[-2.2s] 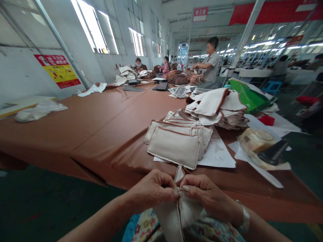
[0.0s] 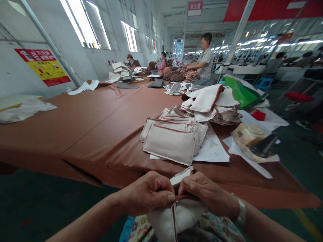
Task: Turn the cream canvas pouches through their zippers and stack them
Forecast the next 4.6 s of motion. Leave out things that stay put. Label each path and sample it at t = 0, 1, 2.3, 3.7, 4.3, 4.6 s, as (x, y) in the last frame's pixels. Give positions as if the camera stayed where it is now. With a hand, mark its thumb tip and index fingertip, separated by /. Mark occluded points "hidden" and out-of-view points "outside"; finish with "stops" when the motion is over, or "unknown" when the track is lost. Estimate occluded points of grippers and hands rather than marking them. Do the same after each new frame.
cream canvas pouch with brown trim: (176, 215) (171, 213) outside (181, 193) (181, 173) (180, 182)
left hand: (178, 199)/(171, 208) (173, 176)/(164, 193) outside/(151, 234) (176, 180)/(181, 185) (183, 160)/(181, 174) (189, 173)/(181, 183)
right hand: (182, 181)/(186, 204) (179, 191)/(193, 200) (196, 232)/(199, 224) (180, 178)/(185, 180) (192, 175)/(186, 174) (193, 185)/(184, 179)

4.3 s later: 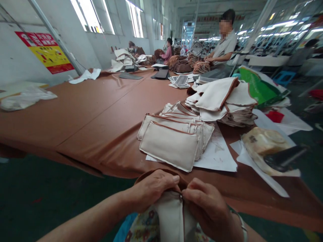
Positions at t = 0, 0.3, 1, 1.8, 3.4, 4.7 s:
cream canvas pouch with brown trim: (174, 212) (172, 225) outside outside (218, 77) (218, 77)
cream canvas pouch with brown trim: (169, 145) (169, 145) (169, 145) (169, 145) (167, 146) (151, 219)
left hand: (181, 182)/(177, 199) (187, 205)/(176, 211) (178, 198)/(171, 215) (179, 240)/(163, 221) unknown
right hand: (191, 202)/(183, 202) (191, 216)/(180, 209) (183, 208)/(192, 220) (187, 214)/(194, 221) (195, 126)/(195, 126) (146, 225)/(148, 231)

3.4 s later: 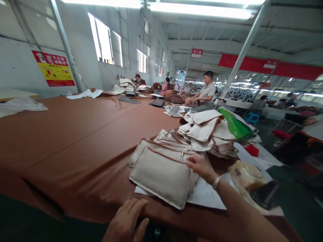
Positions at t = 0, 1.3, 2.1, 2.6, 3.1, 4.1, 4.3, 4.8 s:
cream canvas pouch with brown trim: (161, 176) outside outside outside outside outside outside outside
right hand: (190, 156)/(190, 156) outside outside (156, 237)/outside outside outside outside outside

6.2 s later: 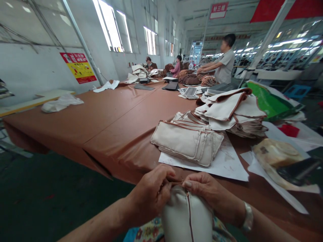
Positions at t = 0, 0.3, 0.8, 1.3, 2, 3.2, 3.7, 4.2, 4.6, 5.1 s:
cream canvas pouch with brown trim: (187, 215) (185, 215) (185, 216) (186, 216) (185, 220) (182, 219) (184, 220) (184, 220) (185, 218) (184, 224)
left hand: (167, 186)/(174, 186) (173, 192)/(174, 194) (176, 193)/(178, 191) (171, 195)/(178, 189) (174, 200)/(178, 199) (168, 194)/(175, 187) (174, 197)/(175, 197) (166, 197)/(170, 198) (170, 196)/(176, 199) (184, 215)/(181, 207)
right hand: (184, 185)/(189, 197) (183, 182)/(188, 195) (184, 185)/(188, 196) (183, 185)/(189, 198) (182, 188)/(190, 200) (181, 188)/(190, 203) (182, 190)/(192, 204) (180, 189)/(189, 203) (189, 185)/(197, 201) (191, 200)/(182, 203)

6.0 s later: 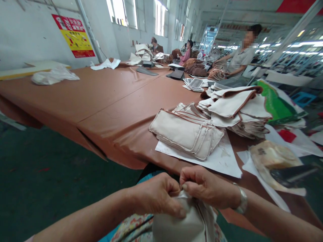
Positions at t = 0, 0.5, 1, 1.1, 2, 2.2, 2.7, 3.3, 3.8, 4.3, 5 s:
cream canvas pouch with brown trim: (184, 218) (180, 213) (187, 213) (189, 213) (195, 211) (194, 211) (197, 211) (199, 216) (199, 218) (198, 221) (176, 201)
left hand: (184, 221)/(171, 209) (185, 195)/(173, 200) (180, 189)/(179, 192) (185, 178)/(181, 194) (201, 192)/(180, 193) (199, 190)/(181, 194) (192, 165)/(185, 194) (178, 200)/(181, 198) (190, 202)/(181, 205) (196, 208)/(177, 207) (149, 224)/(149, 205)
right hand: (186, 190)/(184, 193) (197, 192)/(187, 187) (197, 188)/(196, 198) (197, 189)/(195, 199) (197, 193)/(203, 201) (201, 189)/(201, 200) (208, 192)/(203, 199) (210, 195)/(207, 202) (209, 198)/(212, 204) (212, 174)/(197, 161) (207, 170)/(203, 155)

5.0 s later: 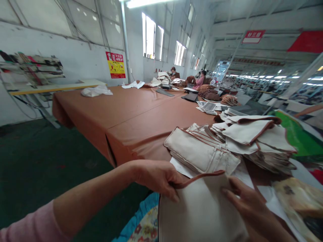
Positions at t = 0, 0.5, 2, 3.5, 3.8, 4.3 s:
cream canvas pouch with brown trim: (199, 210) (195, 216) (224, 220) (228, 220) (221, 220) (222, 221)
left hand: (183, 215)/(178, 204) (183, 217)/(189, 202) (227, 228)/(223, 218) (237, 206)/(223, 205) (226, 205)/(220, 208) (222, 192)/(218, 206)
right hand: (227, 188)/(222, 175) (201, 211)/(205, 212) (229, 197)/(232, 209) (227, 200)/(231, 205) (223, 200)/(227, 207) (233, 211)/(228, 210)

